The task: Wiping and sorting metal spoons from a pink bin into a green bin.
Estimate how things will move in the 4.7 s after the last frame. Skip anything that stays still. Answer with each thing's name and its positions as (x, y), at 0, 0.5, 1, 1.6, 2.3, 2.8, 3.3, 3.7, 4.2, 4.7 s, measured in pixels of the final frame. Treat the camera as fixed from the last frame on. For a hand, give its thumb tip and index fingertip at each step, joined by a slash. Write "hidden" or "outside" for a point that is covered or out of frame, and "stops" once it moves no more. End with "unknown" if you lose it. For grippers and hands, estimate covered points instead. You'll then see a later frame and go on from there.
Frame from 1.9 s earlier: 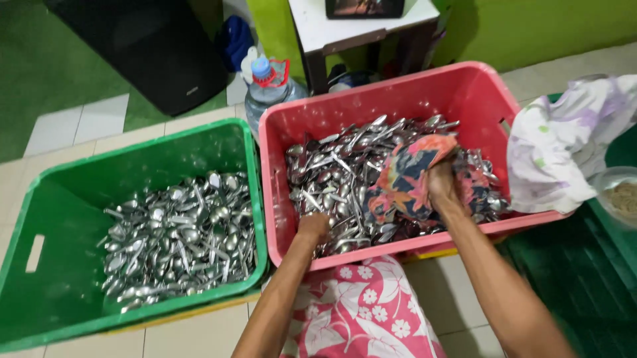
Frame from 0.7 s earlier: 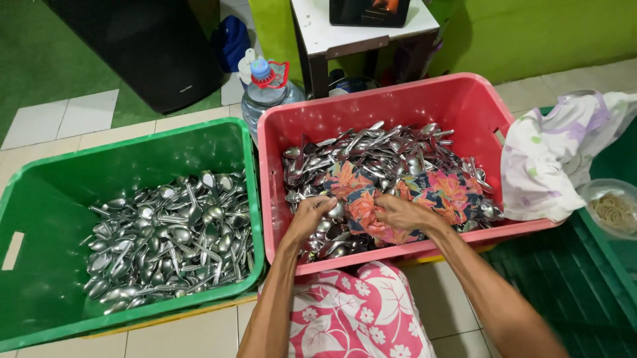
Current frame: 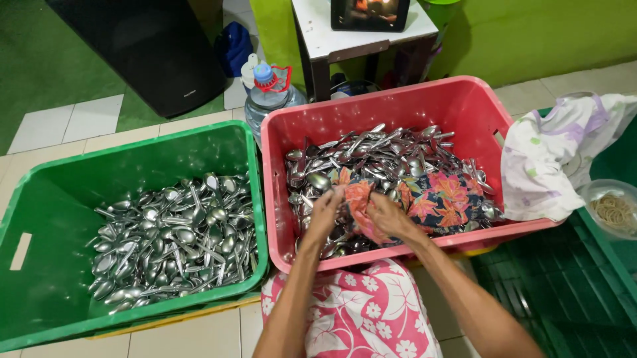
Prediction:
bunch of metal spoons: (326, 191) (322, 183) (360, 193) (333, 198) (338, 209) (344, 220) (350, 216) (316, 189) (300, 187) (347, 194)
left hand: (345, 186)/(349, 198) (321, 195)/(334, 198) (342, 208)/(355, 206) (335, 207)/(345, 210) (338, 199)/(347, 204) (343, 209)/(348, 216) (335, 181)/(342, 183) (301, 170)/(321, 165) (279, 171)/(293, 166) (355, 204)/(358, 193)
right hand: (360, 215)/(363, 218) (363, 199)/(363, 184) (383, 172)/(382, 180) (344, 195)/(345, 192) (351, 181)/(343, 183) (346, 199)/(348, 208) (341, 199)/(339, 209) (338, 212)/(334, 213) (334, 220)/(342, 223) (347, 184)/(356, 190)

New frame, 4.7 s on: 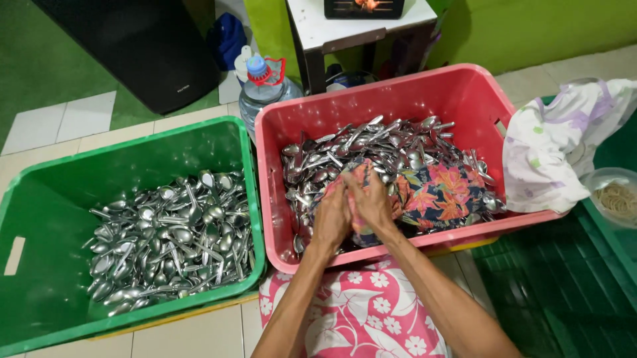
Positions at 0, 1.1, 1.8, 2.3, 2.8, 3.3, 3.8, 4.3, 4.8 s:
dark floral cloth: (410, 195) (406, 183) (456, 165) (449, 172) (421, 180) (416, 181) (419, 185) stops
bunch of metal spoons: hidden hidden hidden (338, 197) (356, 188) (367, 199) (338, 177) (344, 194) (335, 186)
left hand: (352, 199)/(355, 188) (222, 169)/(205, 164) (353, 210)/(352, 213) (342, 201)/(337, 207) (355, 195)/(355, 199) (357, 211)/(362, 218) (333, 198)/(341, 200) (339, 206)/(347, 212) (343, 200)/(337, 200)
right hand: (342, 179)/(352, 184) (448, 145)/(434, 149) (441, 148)/(455, 140) (434, 157)/(446, 149) (362, 165)/(362, 172) (385, 161)/(387, 170) (379, 166)/(387, 173) (354, 175)/(360, 177) (375, 159)/(386, 163)

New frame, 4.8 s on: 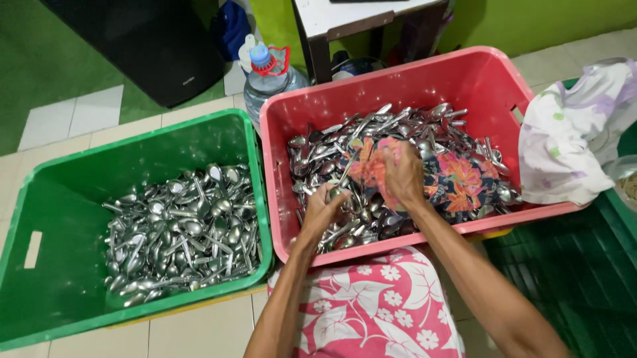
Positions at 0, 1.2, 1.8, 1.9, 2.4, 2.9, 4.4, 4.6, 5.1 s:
dark floral cloth: (430, 177) (429, 184) (421, 182) (422, 184) (426, 191) (423, 187) (420, 184) (415, 183) (421, 185)
bunch of metal spoons: (341, 179) (340, 191) (391, 138) (388, 135) (344, 165) (331, 167) (341, 177) (331, 175) (335, 172)
left hand: (349, 193)/(343, 193) (340, 199)/(338, 203) (378, 206)/(372, 206) (382, 201)/(368, 207) (361, 168)/(367, 177) (326, 177)/(338, 175) (330, 198)/(344, 197) (324, 193)/(332, 183) (324, 195)/(331, 178)
right hand: (383, 151)/(394, 154) (358, 186)/(348, 181) (382, 156)/(384, 162) (379, 156)/(384, 165) (348, 196)/(358, 200) (366, 158)/(378, 160) (397, 148)/(392, 156) (383, 143)/(384, 142) (383, 143)/(376, 148)

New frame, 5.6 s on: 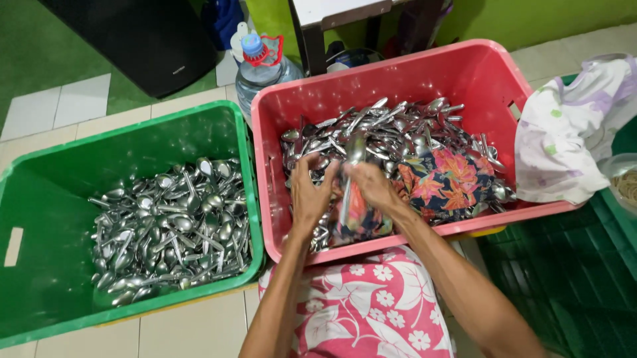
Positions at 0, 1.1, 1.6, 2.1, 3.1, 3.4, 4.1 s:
dark floral cloth: (420, 187) (416, 185) (414, 185) (417, 183) (473, 127) (487, 129) (438, 170)
bunch of metal spoons: (350, 171) (332, 169) (303, 155) (334, 183) hidden hidden hidden
left hand: (336, 165)/(321, 156) (326, 148)/(342, 156) (303, 156)/(328, 159) (330, 192)/(336, 195) (216, 190)/(214, 182) (259, 187)/(260, 181) (372, 191)/(357, 183)
right hand: (341, 168)/(351, 187) (330, 200)/(339, 182) (329, 196)/(326, 194) (346, 171)/(344, 169) (578, 73)/(563, 71) (597, 95)/(519, 96) (439, 150)/(451, 139)

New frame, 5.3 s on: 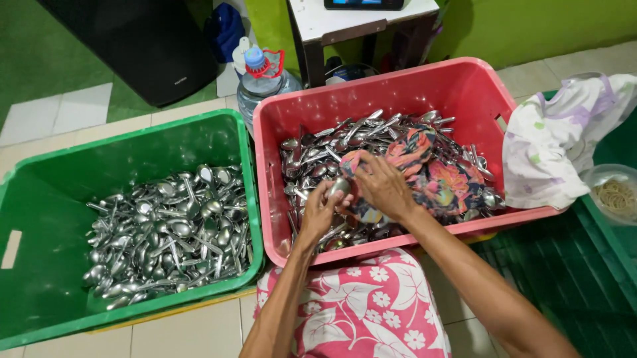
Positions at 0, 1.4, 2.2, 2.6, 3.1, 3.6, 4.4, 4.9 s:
dark floral cloth: (418, 177) (427, 179) (429, 180) (434, 179) (429, 184) (425, 176) (421, 182) (418, 185)
bunch of metal spoons: (341, 191) (335, 196) (353, 195) (368, 188) (357, 183) (341, 187) (334, 194) (349, 186)
left hand: (340, 193)/(343, 186) (320, 204)/(328, 203) (364, 204)/(342, 194) (382, 181)/(380, 193) (354, 171)/(365, 184) (337, 186)/(347, 199) (336, 200)/(344, 200) (347, 201)/(348, 204)
right hand: (360, 180)/(356, 171) (360, 188)/(359, 182) (358, 182)/(371, 185) (363, 173)/(378, 174) (361, 193)/(368, 189) (356, 175)/(360, 171) (343, 193)/(337, 187) (380, 161)/(380, 164)

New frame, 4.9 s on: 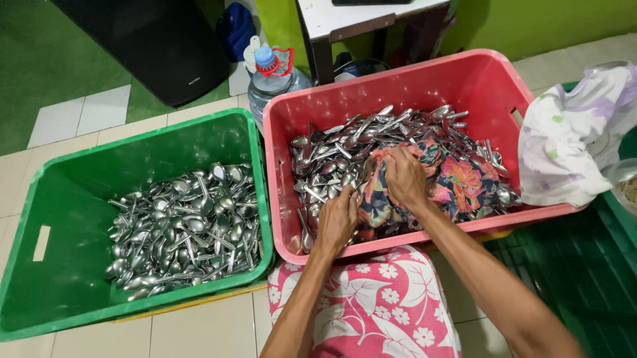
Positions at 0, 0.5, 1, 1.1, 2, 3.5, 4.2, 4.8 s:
bunch of metal spoons: (358, 184) (359, 177) (355, 174) (355, 174) (366, 202) (319, 178) (336, 173) (353, 186)
left hand: (356, 199)/(357, 202) (353, 195)/(353, 196) (350, 192)/(350, 195) (346, 192)/(350, 193) (355, 178)/(353, 187) (325, 169)/(326, 177) (328, 183)/(332, 174) (350, 196)/(354, 192)
right hand: (389, 159)/(389, 162) (392, 156)/(386, 161) (380, 156)/(395, 170) (375, 160)/(380, 159) (358, 195)/(360, 201) (358, 180)/(365, 180) (349, 186)/(352, 177) (352, 179)/(354, 177)

